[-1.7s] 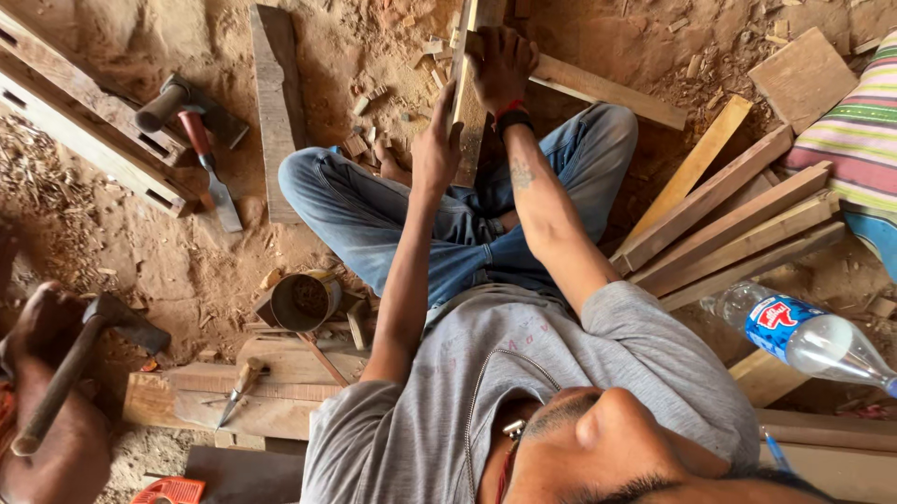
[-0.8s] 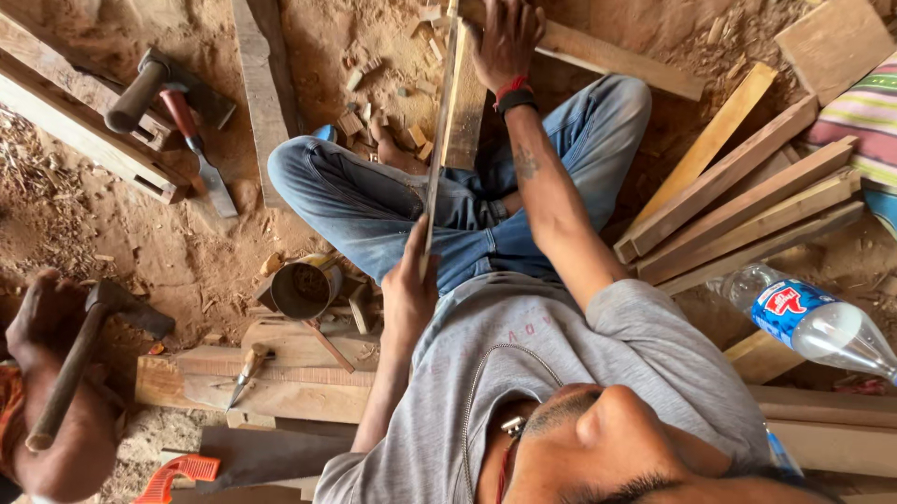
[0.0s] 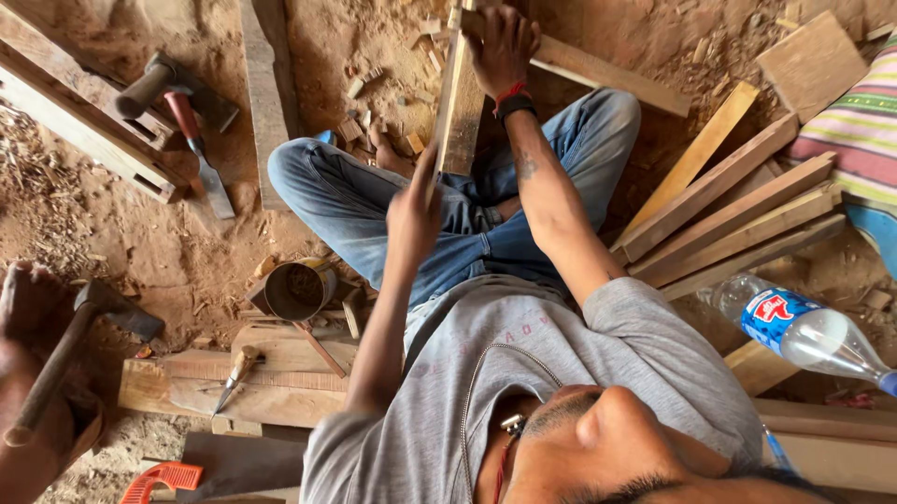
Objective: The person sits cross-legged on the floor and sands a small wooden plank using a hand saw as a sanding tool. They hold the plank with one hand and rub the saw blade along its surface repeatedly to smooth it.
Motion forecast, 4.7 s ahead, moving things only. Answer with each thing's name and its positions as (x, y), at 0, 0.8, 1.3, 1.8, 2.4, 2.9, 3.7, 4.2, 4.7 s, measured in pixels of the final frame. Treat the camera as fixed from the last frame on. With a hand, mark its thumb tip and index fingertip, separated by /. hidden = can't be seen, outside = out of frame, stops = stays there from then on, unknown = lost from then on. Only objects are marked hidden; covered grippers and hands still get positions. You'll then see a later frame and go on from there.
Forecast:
hand saw with wooden handle: (444, 105) (460, 45) (451, 88) (445, 117) (443, 125) (395, 126) (390, 131) (391, 154) (434, 128)
left hand: (441, 187)/(431, 143) (458, 126)/(445, 76) (446, 175)/(435, 133) (441, 208)/(429, 173) (430, 234)/(416, 199) (407, 208)/(386, 180) (411, 218)/(386, 190) (411, 228)/(385, 200) (438, 212)/(418, 178)
right hand: (458, 21)/outside (463, 20)/outside (460, 20)/outside (459, 23)/outside (463, 18)/outside (565, 43)/(571, 46) unknown

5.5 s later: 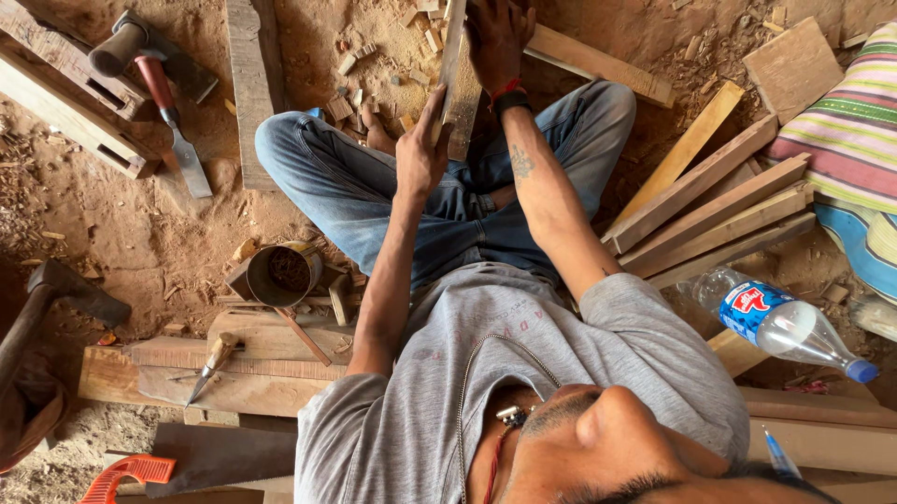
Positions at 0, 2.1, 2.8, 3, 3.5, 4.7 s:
hand saw with wooden handle: (451, 56) (444, 78) (444, 61) (450, 32) (450, 40) (438, 112)
left hand: (450, 127)/(436, 86) (439, 156)/(428, 112) (441, 146)/(432, 98) (452, 107)/(440, 53) (449, 113)/(438, 59) (432, 205)/(421, 165)

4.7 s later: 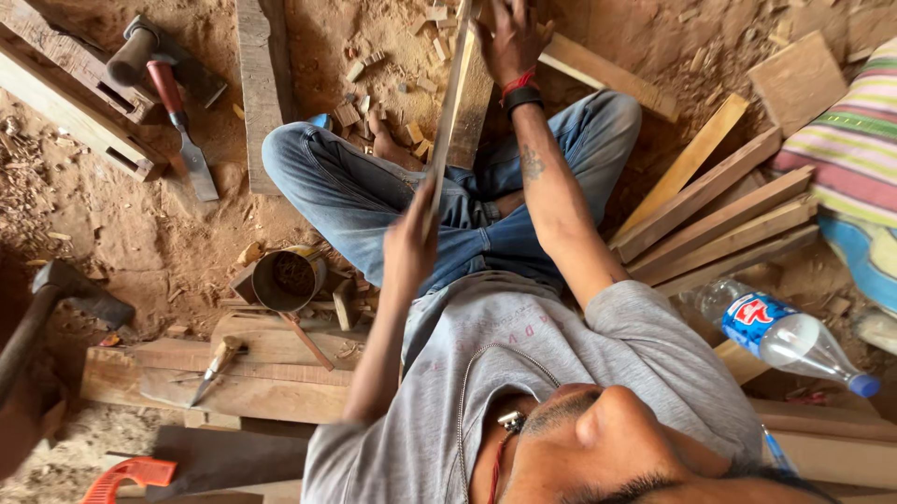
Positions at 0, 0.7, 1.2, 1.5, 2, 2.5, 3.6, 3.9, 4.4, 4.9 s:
hand saw with wooden handle: (446, 123) (454, 87) (436, 154) (465, 36) (450, 107) (439, 143) (464, 32) (436, 147) (452, 76) (460, 41)
left hand: (438, 214)/(428, 175) (447, 178)/(438, 139) (420, 265)/(410, 230) (463, 114)/(454, 64) (438, 215)/(428, 177) (425, 256)/(413, 217) (460, 109)/(449, 58) (417, 268)/(408, 229) (443, 167)/(433, 120) (458, 111)/(447, 64)
right hand: (471, 10)/outside outside unknown

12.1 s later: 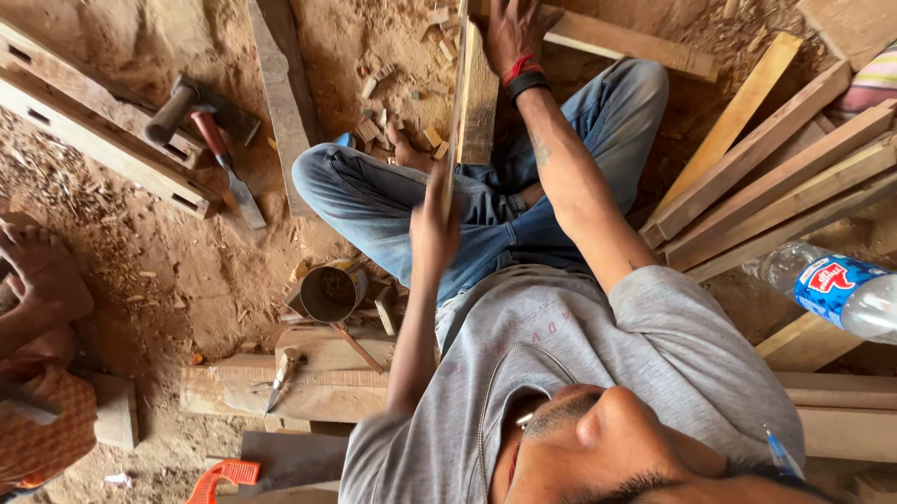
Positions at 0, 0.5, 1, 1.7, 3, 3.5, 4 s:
hand saw with wooden handle: (455, 112) (450, 160) (458, 110) (459, 126) (441, 153) (397, 123) (396, 129)
small wooden plank: hidden (589, 33) (591, 32) (589, 30) hidden hidden (782, 159)
left hand: (458, 199)/(440, 164) (450, 261)/(432, 229) (458, 205)/(442, 169) (464, 218)/(446, 186) (443, 236)/(426, 206) (414, 199)/(403, 191) (414, 200)/(402, 193)

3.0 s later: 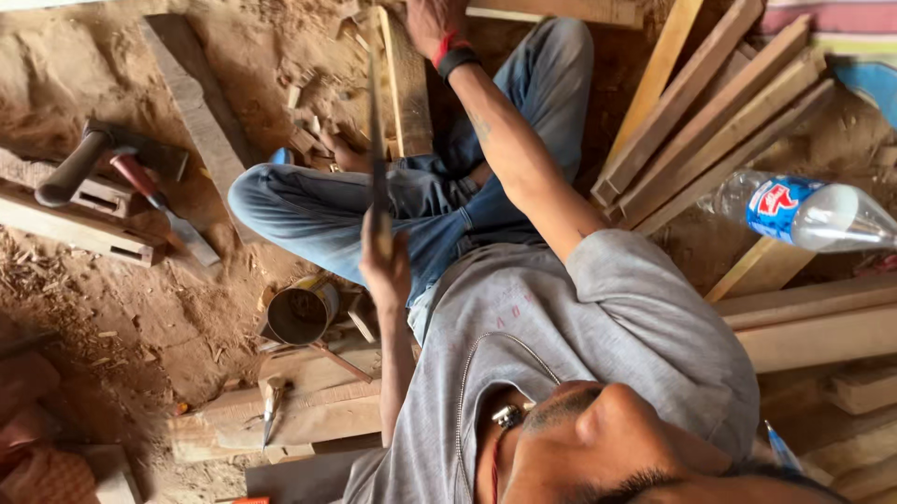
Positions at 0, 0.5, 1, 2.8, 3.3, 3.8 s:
hand saw with wooden handle: (377, 147) (324, 124) (326, 131) (325, 117) (327, 107) (334, 116)
small wooden plank: hidden hidden (713, 88) (723, 62) stops
left hand: (398, 230)/(373, 203) (360, 199)/(347, 193) (360, 200)/(348, 195) (348, 199)/(344, 188) (359, 178)/(352, 169) (368, 173)/(358, 167)

